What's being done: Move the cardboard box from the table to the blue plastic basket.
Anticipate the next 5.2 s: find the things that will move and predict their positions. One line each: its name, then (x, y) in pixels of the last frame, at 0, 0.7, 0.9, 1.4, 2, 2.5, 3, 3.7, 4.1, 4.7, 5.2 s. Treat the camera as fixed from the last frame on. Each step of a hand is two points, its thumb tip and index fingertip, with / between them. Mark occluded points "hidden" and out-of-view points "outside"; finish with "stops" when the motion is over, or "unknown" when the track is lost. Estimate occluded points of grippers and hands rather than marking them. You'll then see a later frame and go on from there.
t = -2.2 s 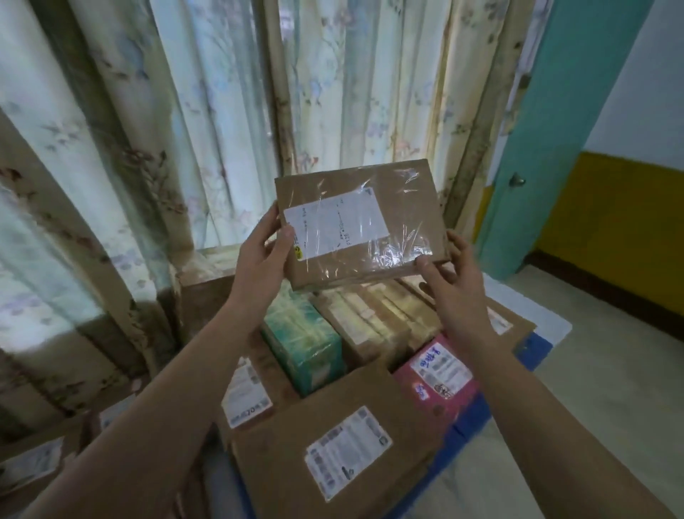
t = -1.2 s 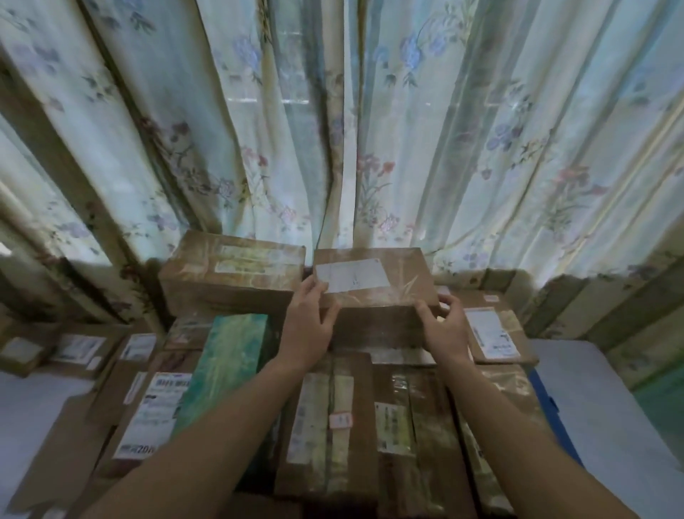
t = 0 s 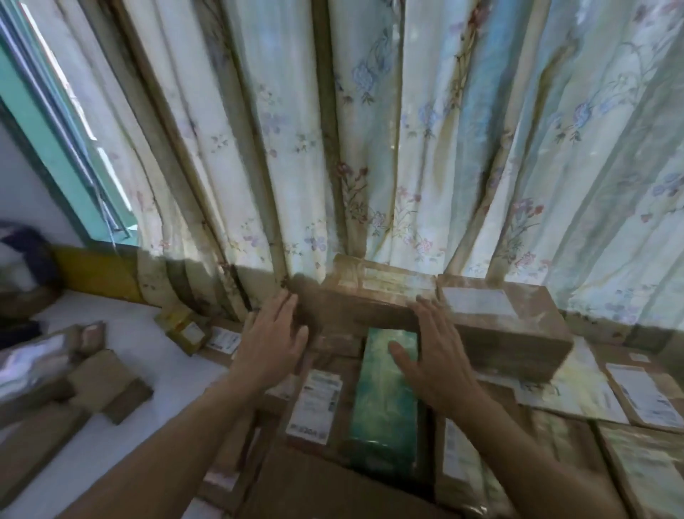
blue and white printed carton: hidden outside outside outside outside outside (31, 288) (184, 448) outside outside outside
left hand: (305, 321)/(292, 293) outside outside outside outside outside outside (63, 417)/(133, 352) outside/(459, 454) outside outside
right hand: (390, 340)/(411, 299) outside/(30, 339) outside outside outside/(15, 244) outside/(7, 240) (4, 324)/(36, 296) outside unknown

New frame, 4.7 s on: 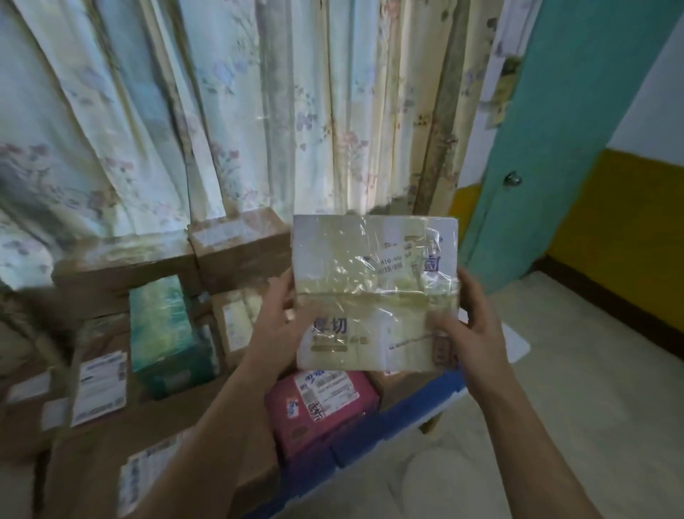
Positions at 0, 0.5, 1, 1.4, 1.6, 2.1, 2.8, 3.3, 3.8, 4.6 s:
blue and white printed carton: (376, 292) (379, 250) (340, 227) (331, 221) (332, 222) (330, 223) (327, 230) stops
left hand: (323, 300)/(312, 268) (351, 264)/(335, 238) (335, 248)/(309, 226) (321, 232)/(300, 219) (322, 230)/(302, 217) (320, 241)/(300, 228) (294, 254)/(278, 240) (194, 330)/(161, 316) outside unknown
right hand: (436, 314)/(448, 264) (420, 246)/(427, 231) (369, 218)/(372, 204) (355, 205)/(355, 192) (357, 206)/(356, 194) (359, 208)/(356, 201) (354, 213)/(345, 199) (273, 281)/(256, 254) outside outside

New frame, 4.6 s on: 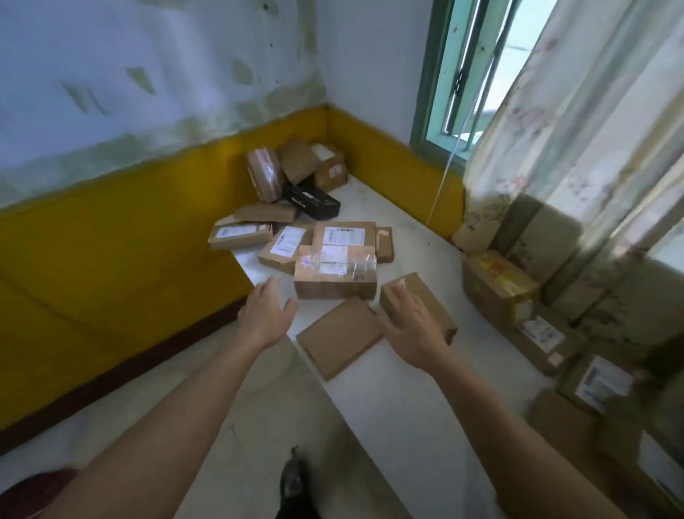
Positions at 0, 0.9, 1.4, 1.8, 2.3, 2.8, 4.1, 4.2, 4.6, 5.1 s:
clear-taped brown box with split label: (336, 271) (369, 234) (653, 460) hidden hidden outside outside stops
left hand: (293, 297)/(277, 275) (332, 218)/(336, 218) (554, 369)/(569, 339) outside outside outside (490, 377)/(461, 338) (392, 344)/(372, 303) (244, 254)/(234, 225) (222, 157)/(215, 137)
right hand: (375, 312)/(391, 284) (390, 256)/(410, 246) outside unknown

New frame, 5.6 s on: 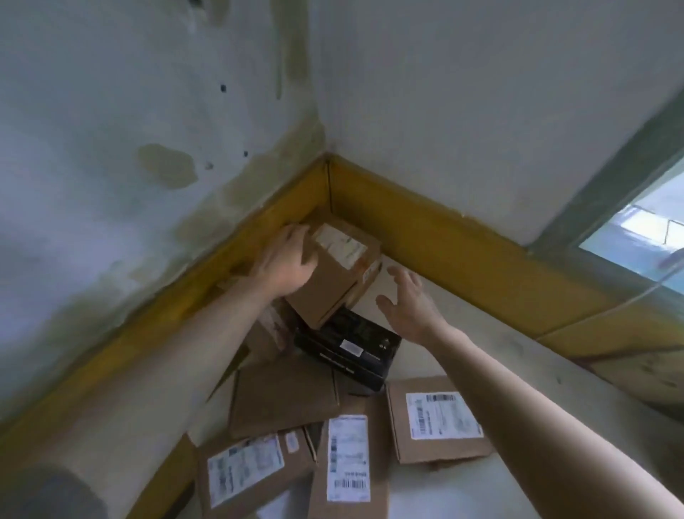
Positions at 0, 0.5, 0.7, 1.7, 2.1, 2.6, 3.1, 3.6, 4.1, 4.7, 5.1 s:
brown box with orange tape: (347, 255) (339, 250) (340, 250) (450, 264) outside hidden hidden hidden hidden hidden hidden
left hand: (318, 250)/(307, 222) (315, 244)/(306, 228) (325, 253)/(314, 236) (412, 244)/(402, 218) outside unknown
right hand: (378, 296)/(390, 269) (358, 258)/(375, 258) (354, 260)/(365, 254) (490, 304)/(529, 276) outside unknown

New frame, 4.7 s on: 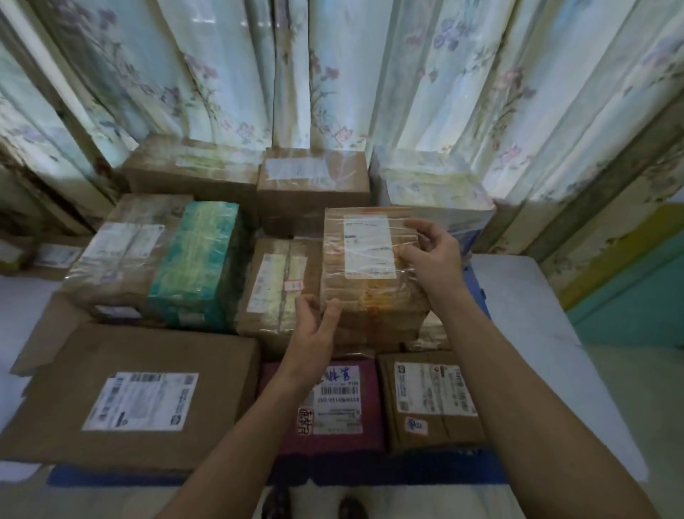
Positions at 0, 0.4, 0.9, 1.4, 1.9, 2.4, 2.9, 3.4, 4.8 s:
blue and white printed carton: (433, 198) (433, 198) (433, 198) (425, 198) (419, 195) stops
brown box with orange tape: (372, 273) (357, 266) (353, 272) (354, 274) (352, 273) (355, 263) stops
left hand: (338, 299)/(332, 304) (326, 289)/(320, 292) (323, 295)/(310, 292) (321, 296)/(315, 286) (318, 292)/(311, 285) (88, 268)/(93, 266) outside outside outside
right hand: (397, 250)/(401, 225) (382, 243)/(384, 223) (471, 223)/(490, 207) (459, 224)/(478, 195) (443, 228)/(461, 191) (245, 246)/(244, 199) outside outside outside

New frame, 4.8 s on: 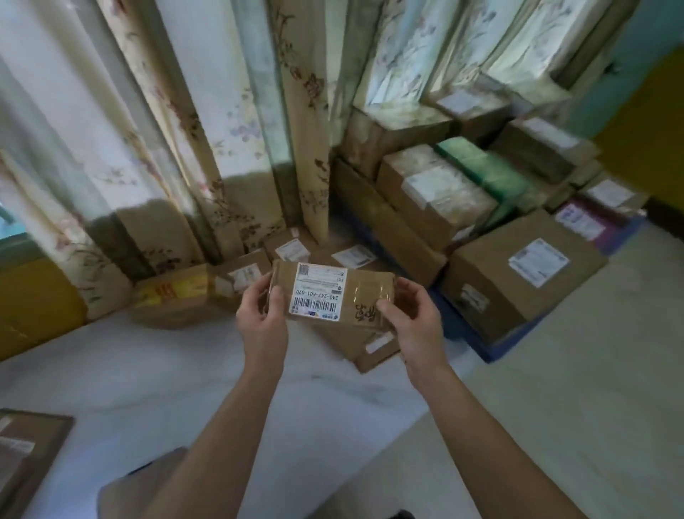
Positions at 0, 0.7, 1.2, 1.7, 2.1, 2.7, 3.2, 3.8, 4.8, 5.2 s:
small narrow taped brown box: (333, 295) (548, 196) (555, 137) (524, 144) (527, 138) hidden hidden hidden hidden hidden
left hand: (275, 289)/(275, 273) (477, 181)/(490, 167) (528, 117)/(496, 121) (484, 134)/(462, 122) (465, 133)/(441, 119) (202, 503)/outside outside unknown
right hand: (379, 301)/(391, 281) (592, 212)/(585, 197) (579, 166)/(599, 136) (542, 174)/(540, 148) (544, 150)/(537, 131) (388, 352)/(358, 332) outside outside outside outside

